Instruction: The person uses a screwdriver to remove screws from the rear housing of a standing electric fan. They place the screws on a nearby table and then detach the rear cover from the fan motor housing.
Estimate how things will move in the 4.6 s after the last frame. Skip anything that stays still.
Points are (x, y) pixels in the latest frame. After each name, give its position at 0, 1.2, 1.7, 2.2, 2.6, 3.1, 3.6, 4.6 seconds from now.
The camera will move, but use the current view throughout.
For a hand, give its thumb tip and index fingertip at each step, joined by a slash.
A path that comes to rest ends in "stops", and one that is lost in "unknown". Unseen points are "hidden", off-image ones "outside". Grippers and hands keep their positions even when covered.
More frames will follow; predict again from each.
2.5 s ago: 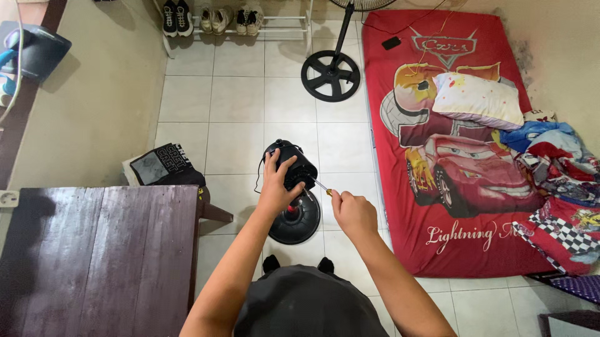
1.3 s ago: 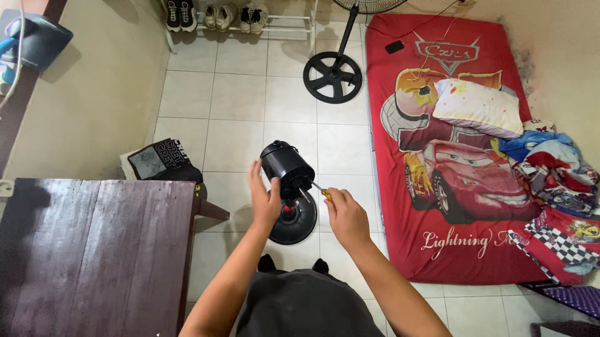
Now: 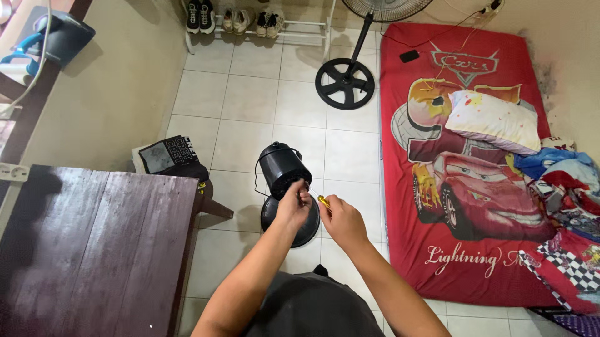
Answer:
yellow-handled screwdriver: (322, 199) (323, 201) (330, 189) (326, 192) (318, 186) (319, 184) (319, 187) (338, 193)
left hand: (301, 180)/(301, 185) (299, 182)/(301, 188) (293, 187)/(304, 193) (292, 200)/(286, 200) (291, 190)/(290, 172) (290, 187)/(290, 170) (290, 186)/(291, 170) (303, 217)/(300, 205)
right hand: (321, 205)/(328, 203) (325, 208)/(326, 198) (335, 200)/(330, 189) (315, 200)/(316, 197) (307, 189)/(309, 187) (308, 185)/(310, 186) (309, 186)/(311, 186) (316, 206)/(317, 204)

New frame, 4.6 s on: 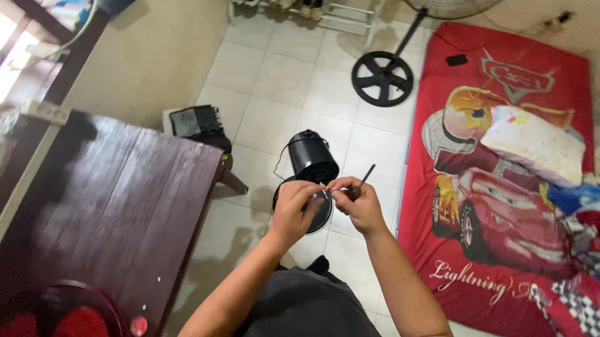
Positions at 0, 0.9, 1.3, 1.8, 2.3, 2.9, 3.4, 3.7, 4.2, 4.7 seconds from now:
yellow-handled screwdriver: (360, 184) (189, 258) (150, 284) (137, 278) (134, 271) (149, 263) (145, 264) (147, 262) (199, 229) (302, 215)
small silver screw: (325, 194) hidden hidden hidden hidden (146, 272) (155, 284) stops
left hand: (321, 201)/(321, 189) (171, 304)/(163, 306) (143, 316)/(141, 316) (133, 291)/(145, 281) (110, 293)/(135, 275) (109, 303)/(119, 289) (109, 301)/(118, 287) (112, 299)/(121, 286) (174, 256)/(174, 246) (267, 229)/(269, 218)
right hand: (335, 194)/(336, 192) (185, 280)/(188, 277) (153, 304)/(154, 301) (138, 284)/(132, 280) (136, 274)/(130, 272) (147, 267)/(144, 268) (145, 270)/(144, 267) (149, 269)/(144, 263) (200, 237)/(203, 235) (303, 221)/(299, 218)

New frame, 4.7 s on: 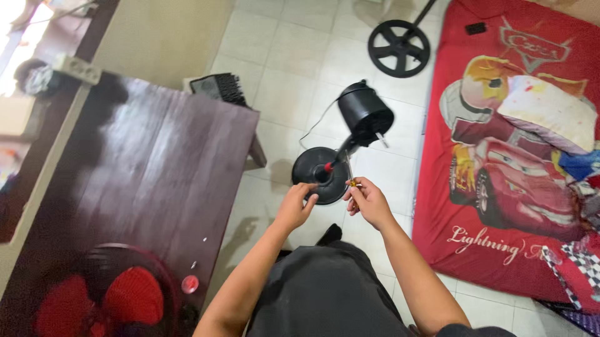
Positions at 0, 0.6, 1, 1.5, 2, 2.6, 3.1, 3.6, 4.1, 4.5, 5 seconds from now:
yellow-handled screwdriver: (352, 183) (393, 163) (392, 152) (384, 147) (384, 146) (372, 144) (375, 140) (373, 142) (369, 143) (368, 143) (374, 139)
left hand: (316, 198)/(315, 187) (346, 151)/(339, 129) (365, 133)/(363, 99) (359, 121)/(361, 95) (359, 121)/(360, 96) (358, 116)/(359, 93) (357, 115)/(357, 93) (354, 125)/(348, 80) (354, 119)/(342, 81) stops
right hand: (353, 189)/(347, 186) (389, 167)/(395, 160) (388, 157)/(393, 151) (380, 150)/(385, 145) (380, 148)/(387, 145) (371, 144)/(377, 159) (373, 144)/(381, 148) (370, 143)/(375, 148) (367, 144)/(372, 157) (366, 144)/(372, 153) (374, 145)/(377, 140)

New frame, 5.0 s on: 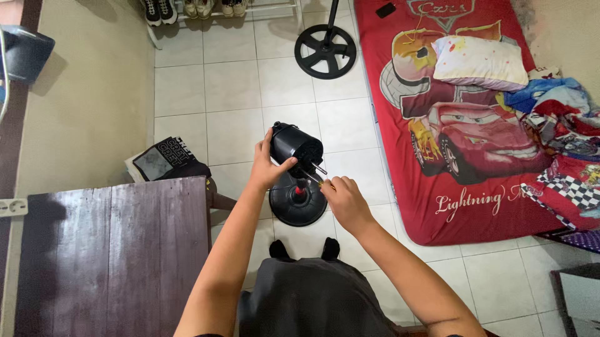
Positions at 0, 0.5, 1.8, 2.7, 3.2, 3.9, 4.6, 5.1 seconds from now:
right hand: (323, 191)/(324, 185) (325, 186)/(334, 181) (322, 190)/(331, 189) (332, 190)/(341, 165) (328, 186)/(338, 196) (330, 186)/(336, 192) (326, 199)/(321, 189) (326, 191)/(335, 200)

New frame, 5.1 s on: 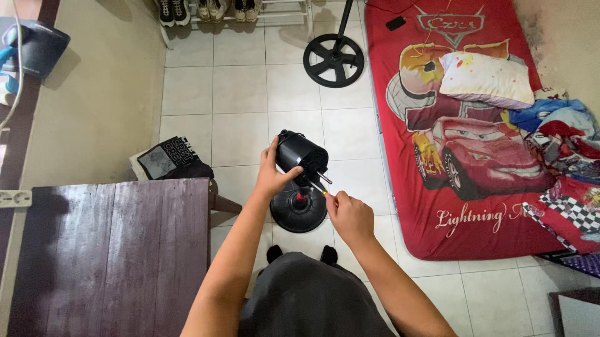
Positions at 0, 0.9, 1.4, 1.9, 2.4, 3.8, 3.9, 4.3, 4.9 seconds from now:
yellow-handled screwdriver: (324, 193) (325, 192) (326, 192) (325, 191) (328, 191) (321, 198) (321, 199) (321, 199) (325, 208)
left hand: (301, 170)/(275, 136) (302, 171)/(276, 137) (302, 171)/(277, 137) (302, 171)/(276, 137) (304, 169)/(275, 134) (296, 182)/(302, 184) stops
right hand: (328, 196)/(337, 206) (329, 195)/(337, 202) (324, 206)/(329, 187) (326, 195)/(336, 201) (325, 195)/(337, 180) (322, 205)/(328, 200) (322, 209)/(325, 201) (325, 210)/(324, 202) (328, 216)/(327, 208)

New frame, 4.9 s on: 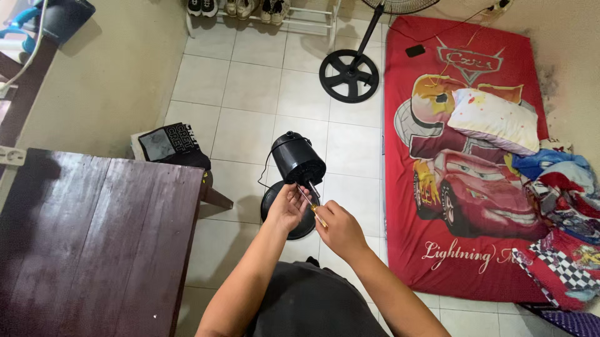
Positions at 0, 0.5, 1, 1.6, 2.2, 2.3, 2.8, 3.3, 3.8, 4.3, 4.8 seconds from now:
yellow-handled screwdriver: (315, 212) (323, 214) (327, 212) (228, 269) outside outside outside (142, 336) (142, 331) (194, 296) (297, 254)
small silver screw: (297, 186) (298, 195) (293, 220) (225, 265) hidden hidden hidden hidden hidden outside outside
left hand: (293, 184)/(297, 187) (294, 194)/(297, 196) (290, 218)/(292, 219) (227, 266)/(231, 260) outside outside outside outside outside (185, 314)/(180, 301) (260, 253)/(257, 239)
right hand: (317, 220)/(317, 212) (323, 221)/(327, 214) (321, 217)/(318, 215) (224, 277)/(216, 273) outside outside outside outside outside/(139, 330) (189, 288)/(189, 285) (301, 261)/(302, 253)

